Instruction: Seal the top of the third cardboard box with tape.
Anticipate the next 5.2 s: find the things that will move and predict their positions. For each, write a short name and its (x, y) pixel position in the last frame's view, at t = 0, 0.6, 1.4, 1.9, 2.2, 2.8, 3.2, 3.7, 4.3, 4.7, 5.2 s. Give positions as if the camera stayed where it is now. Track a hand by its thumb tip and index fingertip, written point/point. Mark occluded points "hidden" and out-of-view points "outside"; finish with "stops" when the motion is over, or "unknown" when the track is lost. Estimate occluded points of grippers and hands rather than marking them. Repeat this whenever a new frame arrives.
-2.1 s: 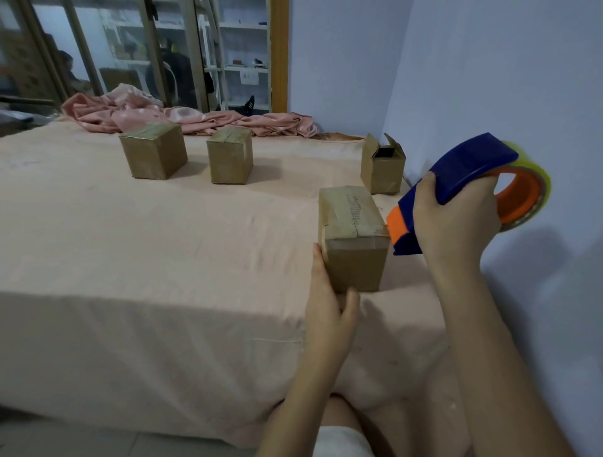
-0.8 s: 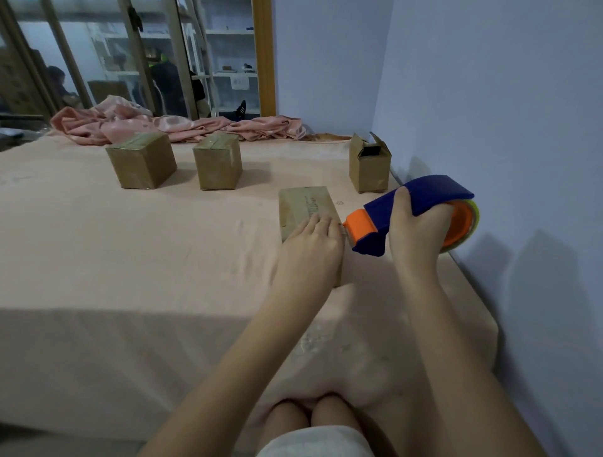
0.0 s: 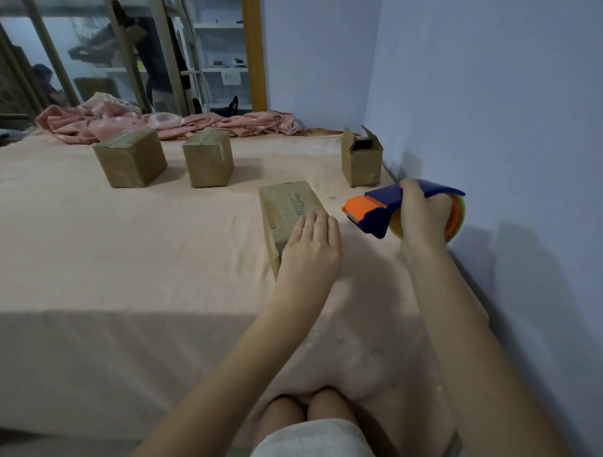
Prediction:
blue and orange tape dispenser: (407, 210) (408, 192) (420, 174) (412, 197) (404, 187) (412, 252) stops
left hand: (322, 250)/(326, 232) (327, 257)/(330, 230) (316, 248)/(322, 221) (330, 239)/(334, 201) (320, 255)/(328, 224) (331, 240)/(337, 215) (334, 234)/(315, 180) (292, 244)/(264, 218) (280, 240)/(262, 216) (270, 242)/(264, 218) (278, 236)/(268, 219)
right hand: (406, 182)/(412, 184) (402, 166)/(405, 169) (392, 177)/(404, 157) (380, 186)/(398, 187) (386, 217)/(396, 207) (416, 278)/(415, 240) (386, 224)/(375, 198) (316, 245)/(330, 213) (325, 238)/(327, 216) (322, 237)/(327, 215) (324, 233)/(329, 218)

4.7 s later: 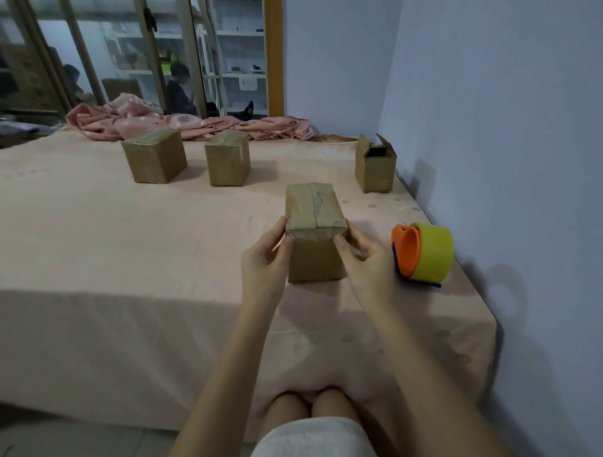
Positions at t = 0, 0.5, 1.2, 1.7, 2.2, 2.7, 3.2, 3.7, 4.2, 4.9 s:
closed cardboard box with printed top: (315, 232) (316, 232) (315, 232) (316, 232) (316, 231) (315, 231) (315, 230) (297, 223) (347, 217) (350, 238)
left hand: (288, 238)/(283, 216) (295, 233)/(286, 216) (292, 232)/(286, 218) (308, 224)/(289, 214) (309, 230)/(287, 213) (292, 229)/(287, 215) (263, 223)/(260, 207) (326, 257)/(290, 230) (308, 180)/(322, 188) (356, 230)/(346, 187)
right hand: (336, 236)/(342, 216) (339, 233)/(344, 219) (342, 230)/(344, 218) (333, 226)/(339, 217) (320, 231)/(341, 216) (342, 227)/(346, 221) (370, 201)/(356, 200) (350, 188)/(326, 191) (320, 291)/(329, 248) (413, 289)/(462, 258)

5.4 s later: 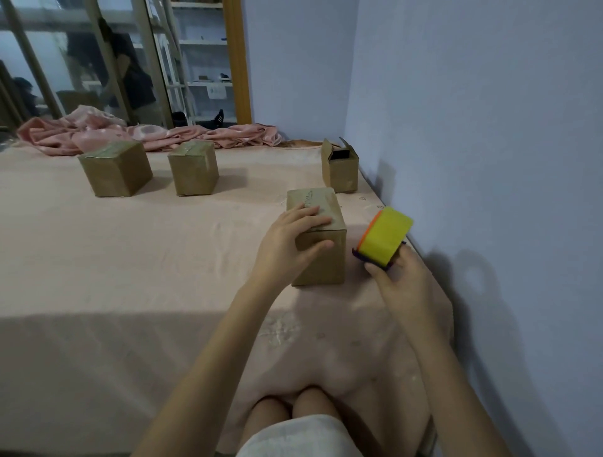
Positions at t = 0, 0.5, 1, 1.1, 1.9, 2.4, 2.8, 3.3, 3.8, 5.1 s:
blue and orange tape dispenser: (383, 239) (393, 232) (398, 240) (395, 243) (385, 250) (393, 227) (401, 208) (410, 183) (392, 177) (388, 183)
left hand: (332, 241)/(328, 211) (375, 278)/(350, 213) (325, 242)/(323, 231) (322, 246)/(332, 245) (325, 243)/(332, 255) (331, 243)/(324, 263) (294, 232)/(288, 249) (260, 205)/(257, 225) (263, 212)/(259, 234) (329, 253)/(312, 222)
right hand: (365, 265)/(377, 248) (431, 207)/(422, 200) (401, 230)/(412, 219) (402, 229)/(414, 224) (399, 232)/(404, 224) unknown

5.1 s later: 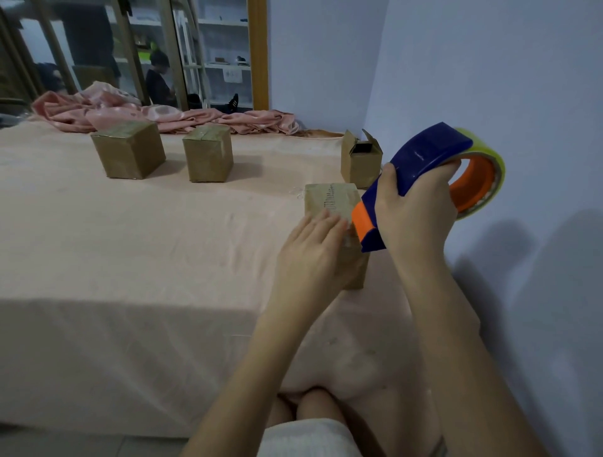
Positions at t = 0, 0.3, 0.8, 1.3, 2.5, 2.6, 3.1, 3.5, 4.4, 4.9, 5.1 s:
closed cardboard box with printed top: (335, 236) (335, 235) (339, 236) (344, 235) (294, 231) (295, 230) (296, 229) (292, 229) (287, 231) (288, 231) (293, 229)
blue and orange tape dispenser: (429, 185) (438, 193) (455, 204) (472, 200) (385, 237) (391, 232) (404, 215) (400, 203) (379, 228) (406, 214) (408, 208)
left hand: (353, 257)/(336, 222) (334, 258)/(339, 230) (339, 263)/(344, 233) (342, 265)/(347, 235) (306, 266)/(314, 224) (303, 273)/(315, 230) (309, 269)/(319, 231) (302, 264)/(315, 231) (298, 259)/(312, 231) (305, 262)/(320, 218) unknown
right hand: (386, 165)/(435, 144) (408, 166)/(456, 155) (449, 172)/(481, 174) (458, 170)/(498, 168) (396, 215)/(409, 228) (401, 205)/(415, 218) (411, 186)/(435, 197) (401, 172)/(419, 175) (393, 208)/(398, 215) (395, 179)/(409, 184) unknown

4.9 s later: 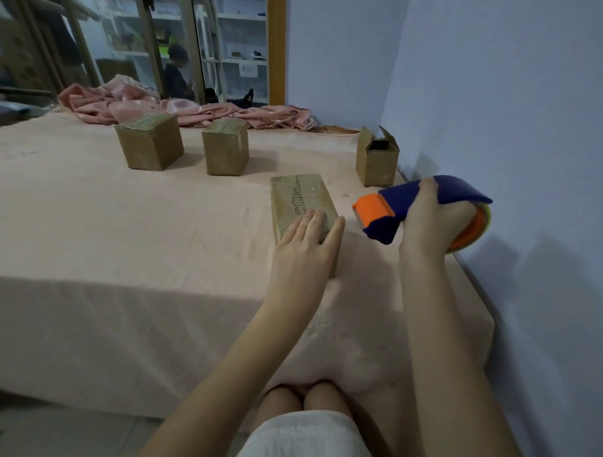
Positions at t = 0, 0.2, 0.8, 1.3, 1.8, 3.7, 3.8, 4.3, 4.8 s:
closed cardboard box with printed top: (304, 224) (309, 222) (322, 217) (299, 222) (323, 227) (318, 230) stops
blue and orange tape dispenser: (424, 211) (426, 205) (430, 187) (418, 204) (399, 195) (406, 254) stops

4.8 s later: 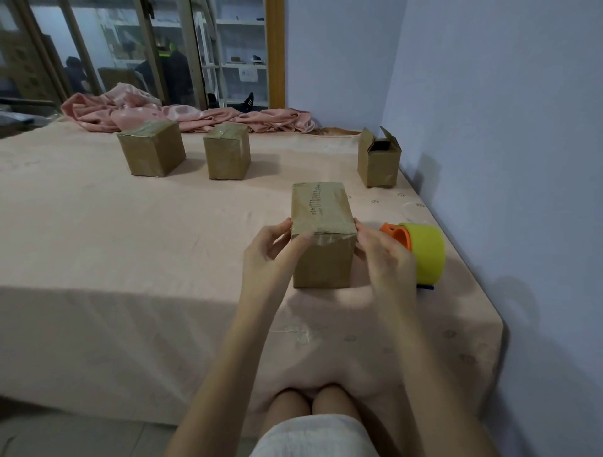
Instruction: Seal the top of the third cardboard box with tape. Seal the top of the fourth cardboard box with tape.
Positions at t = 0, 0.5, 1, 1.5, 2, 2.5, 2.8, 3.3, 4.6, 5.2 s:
closed cardboard box with printed top: (323, 235) (323, 234) (323, 234) (325, 232) (311, 232) (306, 162) (294, 142) (300, 147) (312, 149) hidden
cardboard box with open flaps: (379, 159) (379, 159) (379, 159) (379, 159) (379, 159) (379, 159) (379, 159) (377, 156) (385, 123) (330, 174)
left hand: (307, 231)/(296, 221) (312, 233)/(297, 230) (303, 232)/(298, 223) (308, 242)/(282, 216) (353, 256)/(273, 220) (334, 173)/(284, 159) (319, 145)/(272, 133) (320, 152)/(283, 142) (351, 131)/(309, 121) (323, 157)/(303, 142)
right hand: (355, 230)/(353, 219) (346, 236)/(356, 220) (348, 230)/(356, 222) (351, 241)/(358, 223) (343, 272)/(336, 241) (339, 172)/(349, 158) (363, 156)/(387, 144) (361, 160)/(406, 137) (381, 128)/(427, 109) (356, 182)/(353, 140)

